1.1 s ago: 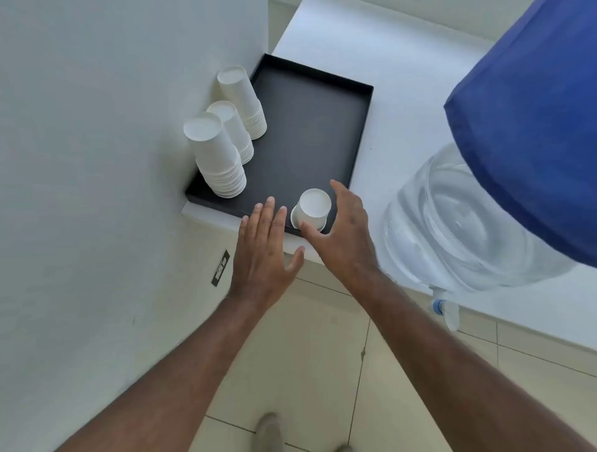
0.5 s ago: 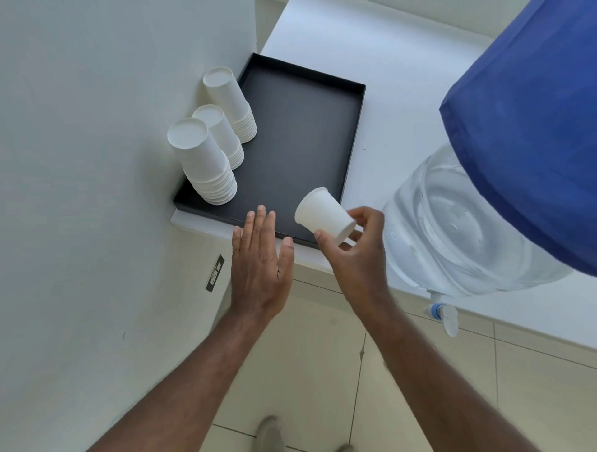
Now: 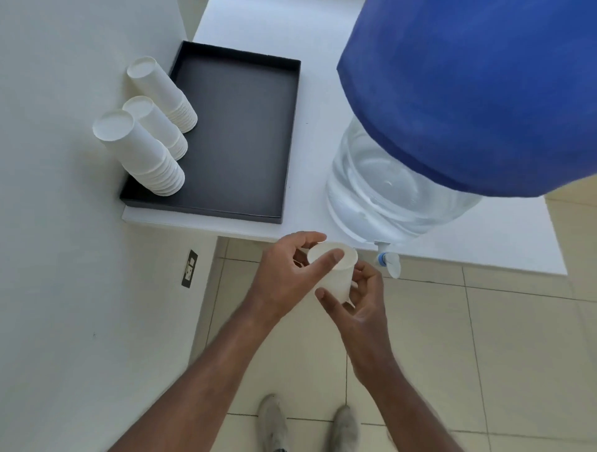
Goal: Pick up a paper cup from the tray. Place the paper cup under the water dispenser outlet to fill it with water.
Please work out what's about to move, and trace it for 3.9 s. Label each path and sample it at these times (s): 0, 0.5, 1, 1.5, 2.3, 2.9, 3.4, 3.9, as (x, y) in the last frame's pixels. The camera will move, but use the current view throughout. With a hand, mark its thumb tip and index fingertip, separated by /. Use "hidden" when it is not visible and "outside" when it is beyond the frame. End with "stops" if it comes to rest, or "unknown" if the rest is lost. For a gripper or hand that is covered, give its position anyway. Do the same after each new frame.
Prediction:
white paper cup: (332, 269) (382, 319) (389, 278) (382, 271) (385, 273) stops
left hand: (341, 255)/(328, 240) (390, 299)/(379, 262) (390, 284)/(395, 255) (400, 253)/(398, 250) stops
right hand: (319, 292)/(346, 267) (360, 328)/(387, 306) (367, 282)/(386, 265) (363, 280)/(382, 258) (367, 281)/(388, 261) stops

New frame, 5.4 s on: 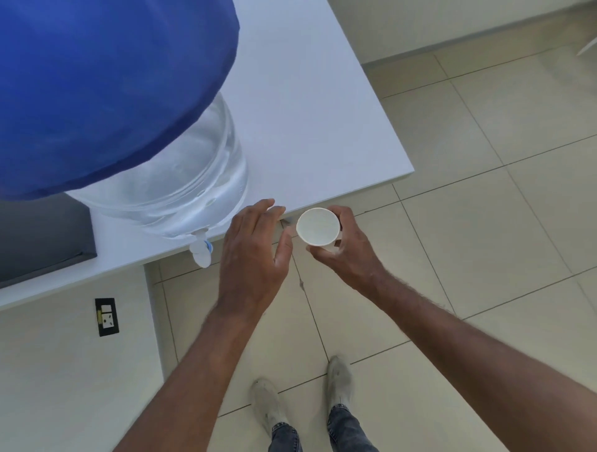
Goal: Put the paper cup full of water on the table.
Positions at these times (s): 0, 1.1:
white paper cup: (319, 230) (358, 127)
left hand: (284, 229)/(279, 207) (314, 164)/(291, 135)
right hand: (310, 244)/(325, 213) (344, 146)/(364, 107)

